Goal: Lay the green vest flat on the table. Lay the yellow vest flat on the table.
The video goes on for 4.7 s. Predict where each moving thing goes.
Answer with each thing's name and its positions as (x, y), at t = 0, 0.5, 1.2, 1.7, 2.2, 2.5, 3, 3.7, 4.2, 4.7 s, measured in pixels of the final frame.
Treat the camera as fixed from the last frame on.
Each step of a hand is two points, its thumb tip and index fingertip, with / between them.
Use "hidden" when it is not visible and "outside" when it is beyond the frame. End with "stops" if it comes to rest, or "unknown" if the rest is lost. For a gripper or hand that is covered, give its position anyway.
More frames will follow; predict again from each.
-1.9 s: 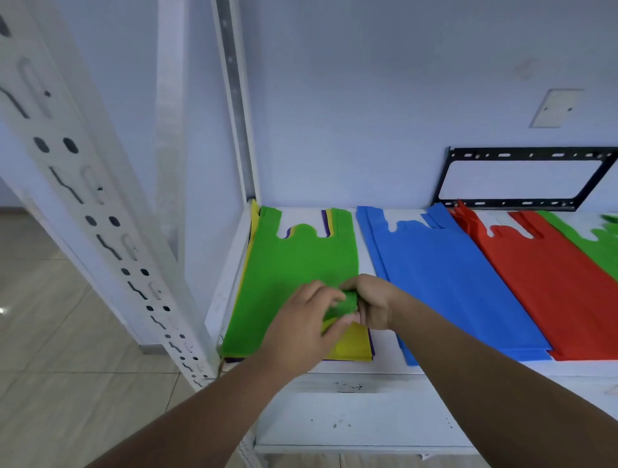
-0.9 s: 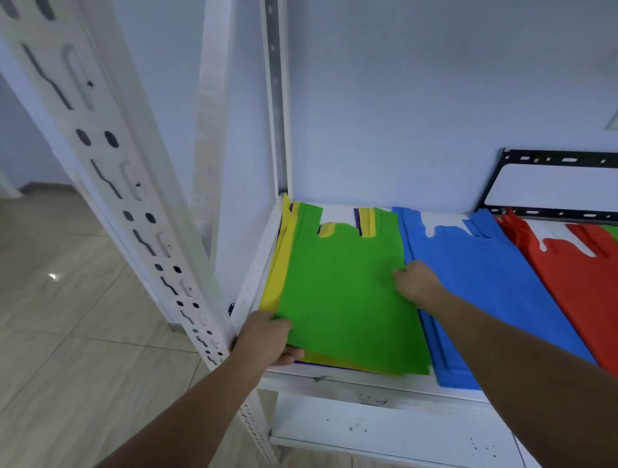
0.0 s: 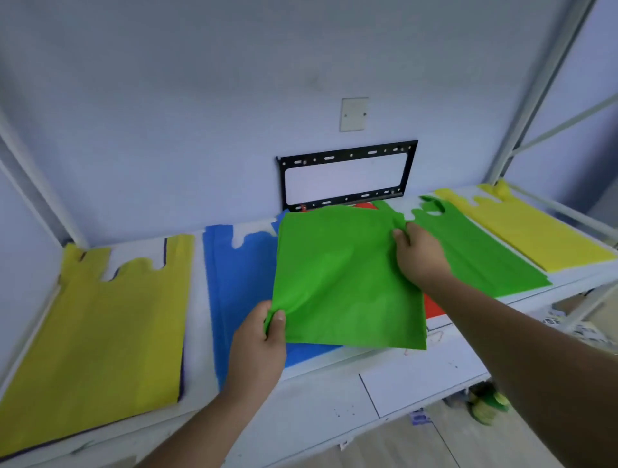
green vest-style bag: (348, 270) (410, 279) (450, 154) (452, 253) (446, 242) stops
yellow vest-style bag: (111, 333) (111, 333) (111, 333) (111, 333) (111, 333) (111, 333) (111, 333) (111, 333) (111, 333) (158, 311)
left hand: (280, 311)/(286, 319) (368, 302)/(370, 319) (435, 153)/(437, 157) (442, 262)/(446, 271) (447, 254)/(443, 262) (431, 264)/(425, 269) (334, 293)/(330, 298) (189, 354)/(179, 346) (146, 404)/(144, 360) (129, 365)/(130, 350)
right hand: (397, 230)/(403, 243) (438, 233)/(450, 242) (498, 120)/(489, 124) (480, 228)/(481, 235) (484, 218)/(487, 214) (450, 227)/(446, 219) (368, 252)/(370, 246) (276, 291)/(287, 292) (189, 334)/(188, 345) (171, 329)/(175, 353)

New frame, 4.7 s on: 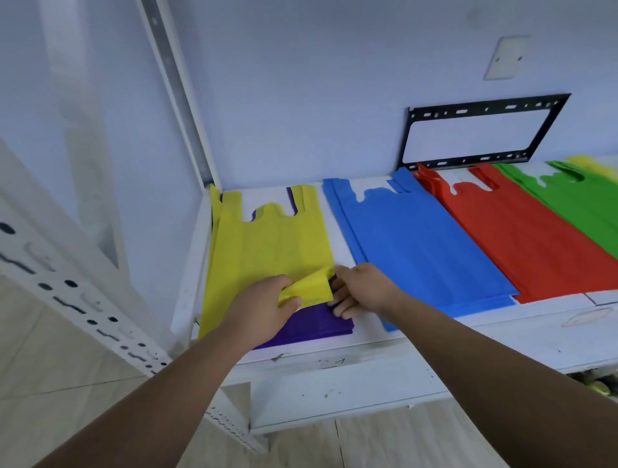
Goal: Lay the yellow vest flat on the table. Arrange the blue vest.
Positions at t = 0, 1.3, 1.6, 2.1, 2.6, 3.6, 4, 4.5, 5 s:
yellow vest-style bag: (268, 256) (305, 285) (312, 279) (491, 279) outside outside outside outside outside
left hand: (301, 295)/(293, 282) (257, 312)/(264, 313) (262, 296)/(271, 290) (437, 276)/(439, 276) outside outside outside outside outside
right hand: (334, 268)/(332, 290) (328, 246)/(339, 256) (352, 230)/(360, 245) (556, 237)/(554, 251) outside outside outside outside outside

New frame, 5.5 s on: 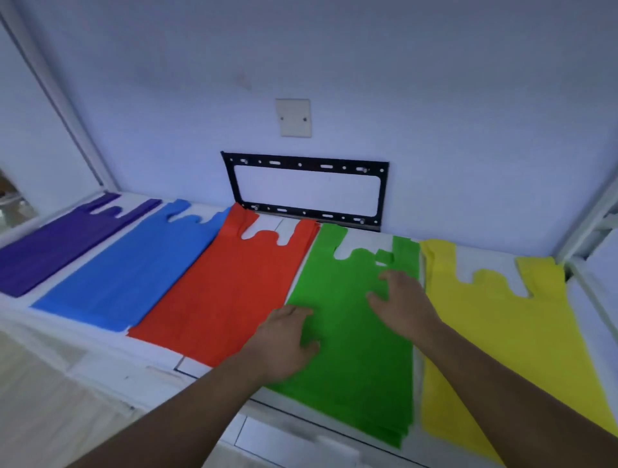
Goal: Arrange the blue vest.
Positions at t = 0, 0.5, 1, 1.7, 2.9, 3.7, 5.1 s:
left hand: (318, 342)/(312, 304) (112, 323)/(120, 297) (64, 301)/(77, 280) (114, 239)/(122, 232) (96, 242)/(107, 229) (82, 275)/(106, 253) (82, 274)/(106, 253)
right hand: (368, 294)/(381, 276) (163, 280)/(179, 265) (115, 257)/(130, 249) (154, 235)/(164, 231) (138, 261)/(154, 250) (183, 206)/(183, 202) (182, 217)/(180, 218)

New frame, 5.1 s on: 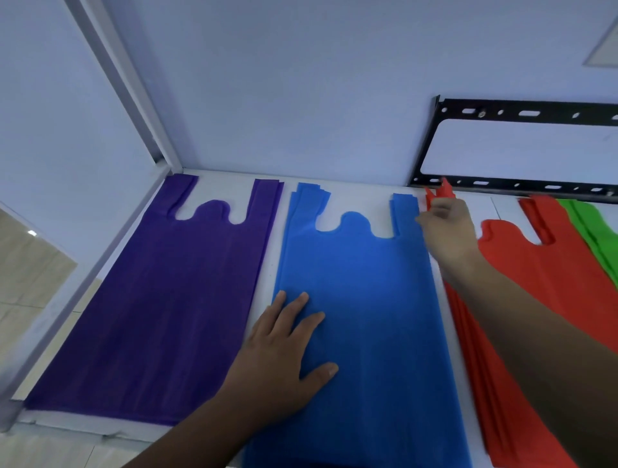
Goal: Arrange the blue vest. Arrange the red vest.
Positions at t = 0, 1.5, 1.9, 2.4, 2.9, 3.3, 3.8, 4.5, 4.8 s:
red vest-style bags: (546, 314) (546, 314) (546, 314) (546, 314) (530, 317) (528, 322) stops
left hand: (337, 361)/(321, 304) (393, 347)/(382, 297) (557, 389)/(538, 328) (512, 302)/(492, 270) (473, 214)/(460, 194) (498, 285)/(474, 259) (497, 326)/(480, 293) (559, 404)/(528, 346) (562, 375)/(528, 337)
right hand: (424, 224)/(427, 227) (430, 270)/(426, 262) (581, 349)/(571, 333) (576, 387)/(566, 359) (568, 383)/(560, 349) (607, 348)/(595, 324) (580, 268)/(579, 255) outside outside

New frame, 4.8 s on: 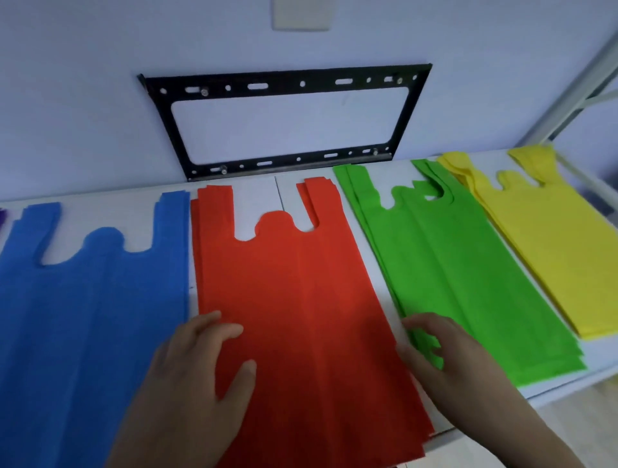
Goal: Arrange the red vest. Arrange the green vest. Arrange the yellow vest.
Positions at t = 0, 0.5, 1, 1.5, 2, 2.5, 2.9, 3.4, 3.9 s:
green vest-style bag: (459, 268) (459, 268) (457, 270) (452, 261) (438, 267) (443, 268) stops
yellow vest-style bag: (555, 239) (555, 239) (555, 239) (555, 239) (555, 239) (555, 239) (555, 239) (543, 238) (536, 247)
left hand: (255, 374)/(250, 334) (492, 342)/(465, 307) (488, 356)/(450, 314) (487, 358)/(447, 315) (476, 328)/(447, 294) (496, 346)/(464, 320) outside/(591, 291) (589, 292)/(582, 287) (590, 299)/(563, 299)
right hand: (396, 349)/(398, 328) (510, 301)/(503, 286) (449, 177)/(451, 184) (469, 153)/(464, 145) (374, 212)/(351, 198) (546, 242)/(536, 230) (559, 247)/(540, 234) (475, 192)/(457, 183) (541, 186)/(528, 181)

